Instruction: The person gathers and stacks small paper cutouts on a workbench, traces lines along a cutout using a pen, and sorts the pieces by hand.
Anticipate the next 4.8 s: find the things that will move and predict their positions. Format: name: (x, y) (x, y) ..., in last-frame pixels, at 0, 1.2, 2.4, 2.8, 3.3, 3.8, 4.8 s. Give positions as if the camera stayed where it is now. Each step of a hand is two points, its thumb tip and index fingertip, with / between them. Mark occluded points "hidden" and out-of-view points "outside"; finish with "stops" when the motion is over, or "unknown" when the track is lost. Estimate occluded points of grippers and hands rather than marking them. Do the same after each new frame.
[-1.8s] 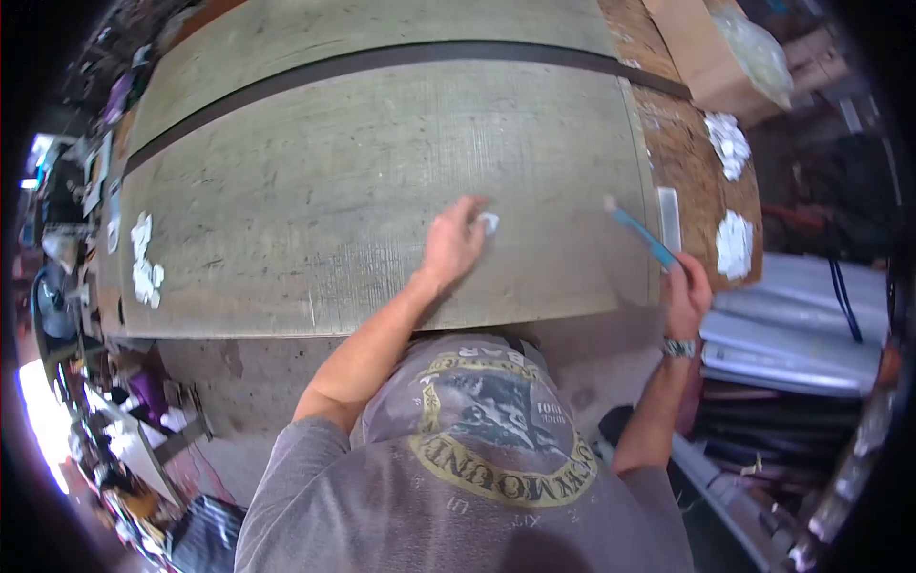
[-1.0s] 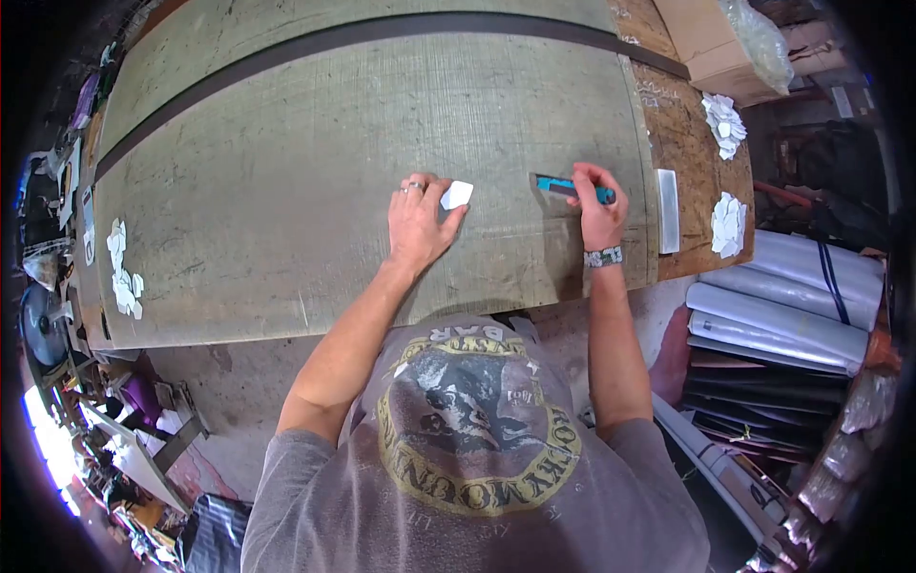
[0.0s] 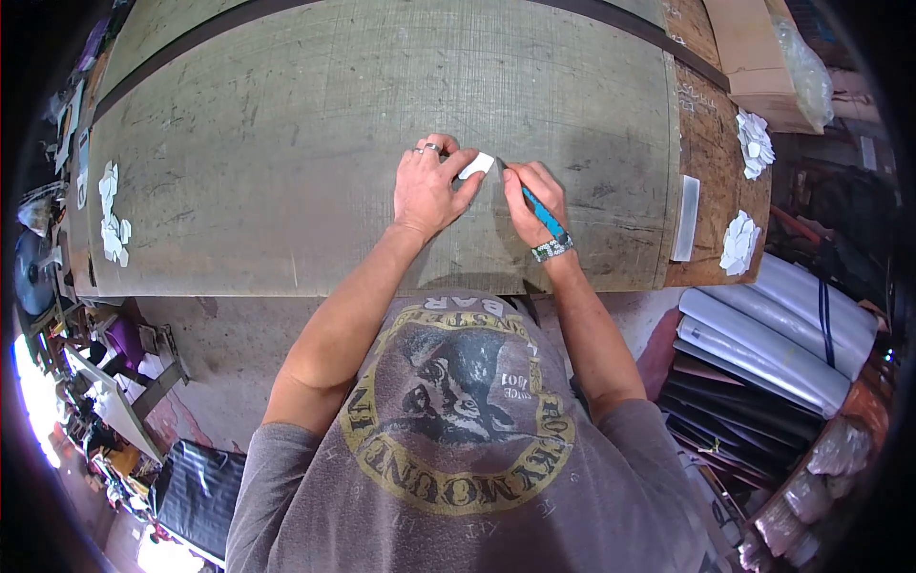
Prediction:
blue utility knife: (538, 206) (549, 205) (529, 207) (518, 208) (517, 205) (518, 205) (525, 202)

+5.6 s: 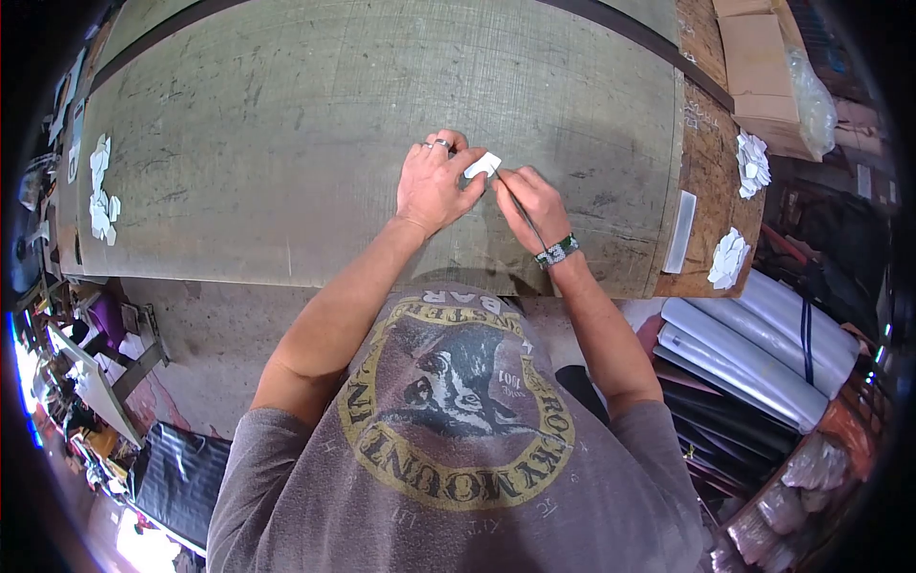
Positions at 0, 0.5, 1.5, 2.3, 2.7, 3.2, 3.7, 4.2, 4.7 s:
blue utility knife: (522, 213) (525, 214) (532, 209) (528, 211) (542, 212) (529, 219) (546, 215) (549, 209) (537, 215)
left hand: (479, 174)/(480, 153) (478, 175)/(481, 153) (480, 175)/(482, 153) (472, 170)/(482, 152) (459, 167)/(469, 150) (460, 179)/(469, 161) stops
right hand: (501, 188)/(501, 180) (501, 187)/(503, 179) (506, 183)/(507, 174) (502, 187)/(502, 176) (515, 183)/(517, 172) (504, 190)/(504, 180) (513, 183)/(513, 174) stops

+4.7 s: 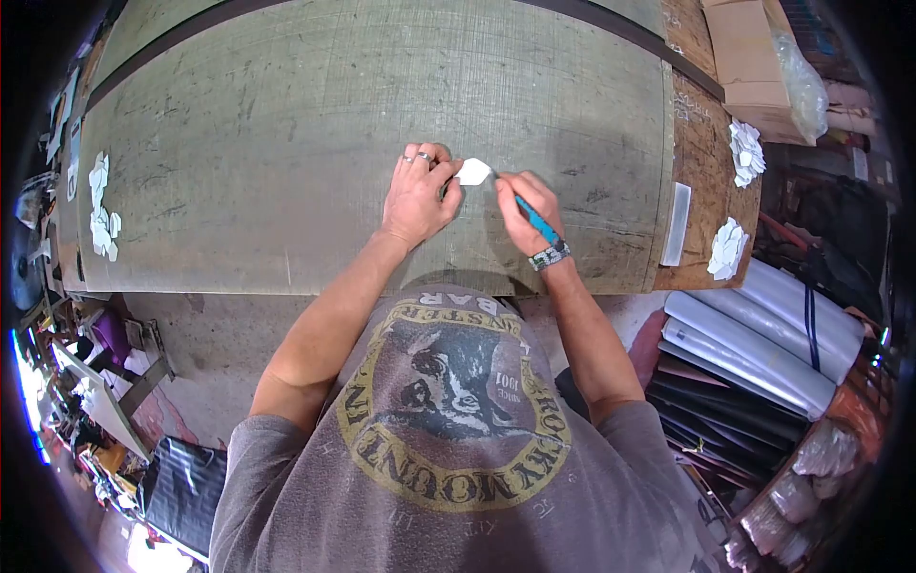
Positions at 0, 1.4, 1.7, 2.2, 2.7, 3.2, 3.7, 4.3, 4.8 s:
blue utility knife: (530, 213) (523, 221) (526, 221) (527, 219) (542, 211) (567, 147) (586, 96) (593, 99) (593, 99)
single white paper cutout: (472, 172) (471, 172) (472, 171) (471, 171) (472, 172) (472, 172) (343, 181) (384, 151) (368, 189)
left hand: (453, 182)/(458, 165) (454, 184)/(458, 165) (454, 183)/(458, 165) (454, 184)/(458, 166) (452, 182)/(457, 165) (459, 185)/(465, 160) (343, 183)/(338, 185) (383, 159)/(368, 148) (350, 182)/(351, 187)
right hand: (503, 183)/(504, 177) (499, 188)/(498, 181) (502, 186)/(502, 178) (496, 188)/(496, 182) (507, 183)/(507, 177) (578, 152)/(580, 134) (574, 103)/(600, 91) (486, 169)/(483, 164) (371, 181)/(375, 182)

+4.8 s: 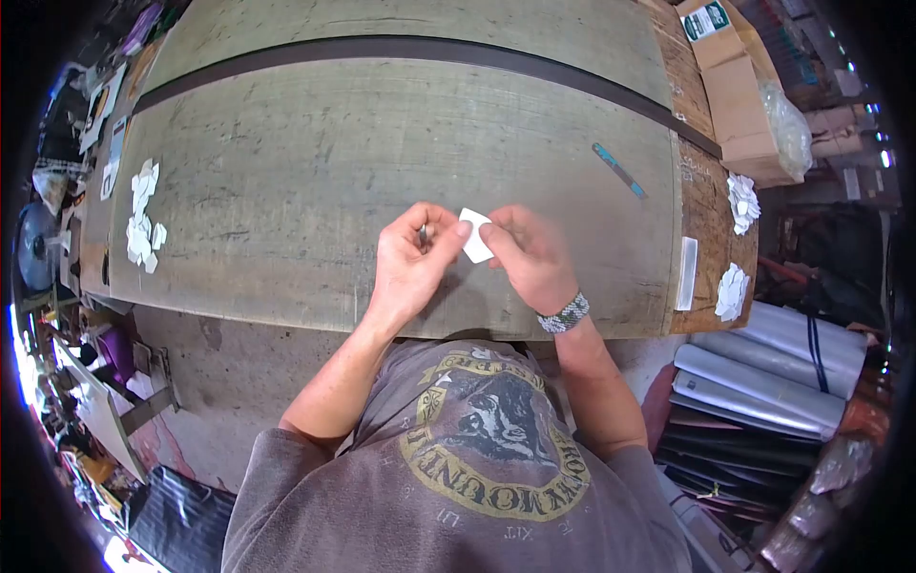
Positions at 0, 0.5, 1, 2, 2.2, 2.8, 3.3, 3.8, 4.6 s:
single white paper cutout: (477, 235) (380, 268) (376, 285) (196, 277) (197, 262) (225, 239) (190, 260) (152, 233) (137, 210)
left hand: (463, 227)/(460, 232) (360, 227)/(370, 248) (269, 302)/(269, 316) (138, 306)/(144, 318) (149, 326)/(151, 329) (148, 309)/(148, 308) (134, 290)/(131, 286) (149, 267)/(140, 265) (153, 248)/(124, 217)
right hand: (482, 228)/(480, 230) (389, 253)/(391, 261) (377, 279)/(379, 282) (193, 274)/(194, 268) (193, 259)/(195, 254) (222, 234)/(225, 230) (190, 261)/(193, 257) (154, 243)/(154, 224) (136, 214)/(140, 201)

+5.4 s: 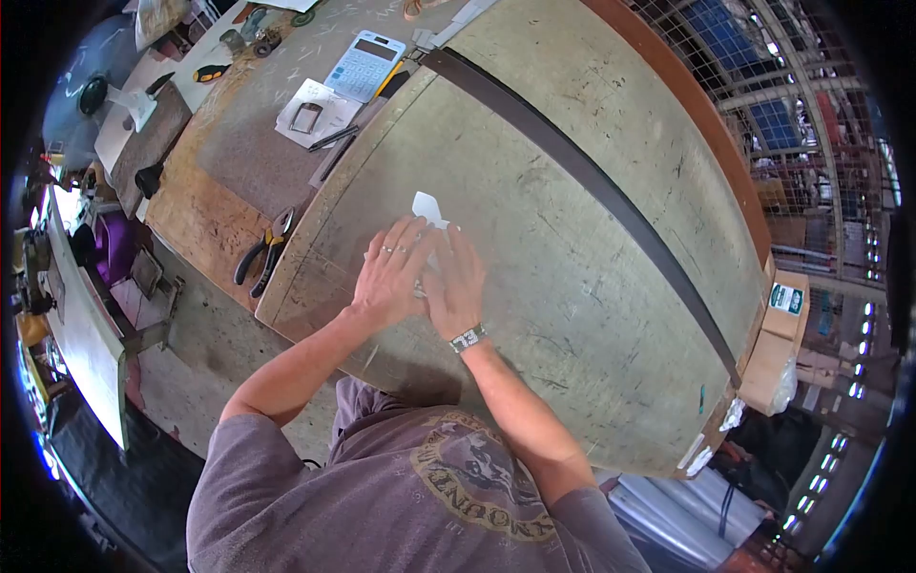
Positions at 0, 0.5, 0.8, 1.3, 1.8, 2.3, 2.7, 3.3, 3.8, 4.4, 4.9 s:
bunch of white paper cutouts: (428, 252) (449, 264) (480, 283) (544, 329) (612, 412) (653, 464) (682, 473) (704, 474) (708, 467) stops
left hand: (430, 291)/(436, 234) (462, 286)/(466, 242) (490, 294)/(506, 258) (556, 344)/(581, 320) (623, 429)/(643, 410) (657, 480)/(671, 468) (683, 483)/(695, 475) (705, 480)/(716, 471) (709, 472)/(718, 462) (700, 467)/(713, 452) (693, 470)/(707, 455)
right hand: (427, 273)/(442, 234) (467, 262)/(466, 248) (512, 264)/(498, 256) (586, 329)/(572, 317) (651, 419)/(633, 404) (676, 468)/(662, 456) (698, 474)/(690, 467) (717, 473)/(711, 468) (719, 464)/(716, 462) (712, 462)/(714, 457) (694, 479)/(704, 473)

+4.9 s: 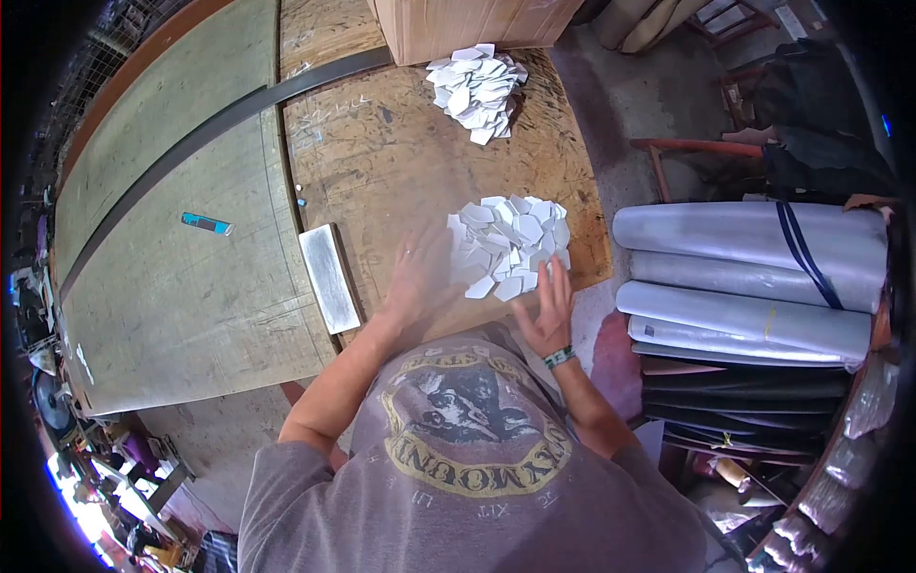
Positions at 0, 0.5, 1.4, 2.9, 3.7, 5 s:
bunch of white paper cutouts: (487, 255) (483, 252) (455, 279) hidden hidden hidden
left hand: (460, 288)/(448, 231) (440, 287)/(435, 260) (322, 429)/(321, 428) (195, 478)/(196, 474) (158, 470)/(162, 467) (72, 384)/(73, 385)
right hand: (519, 299)/(544, 261) (514, 293)/(538, 262) (372, 392)/(369, 372) (104, 414)/(105, 418) (96, 430)/(97, 431) (73, 392)/(73, 388)

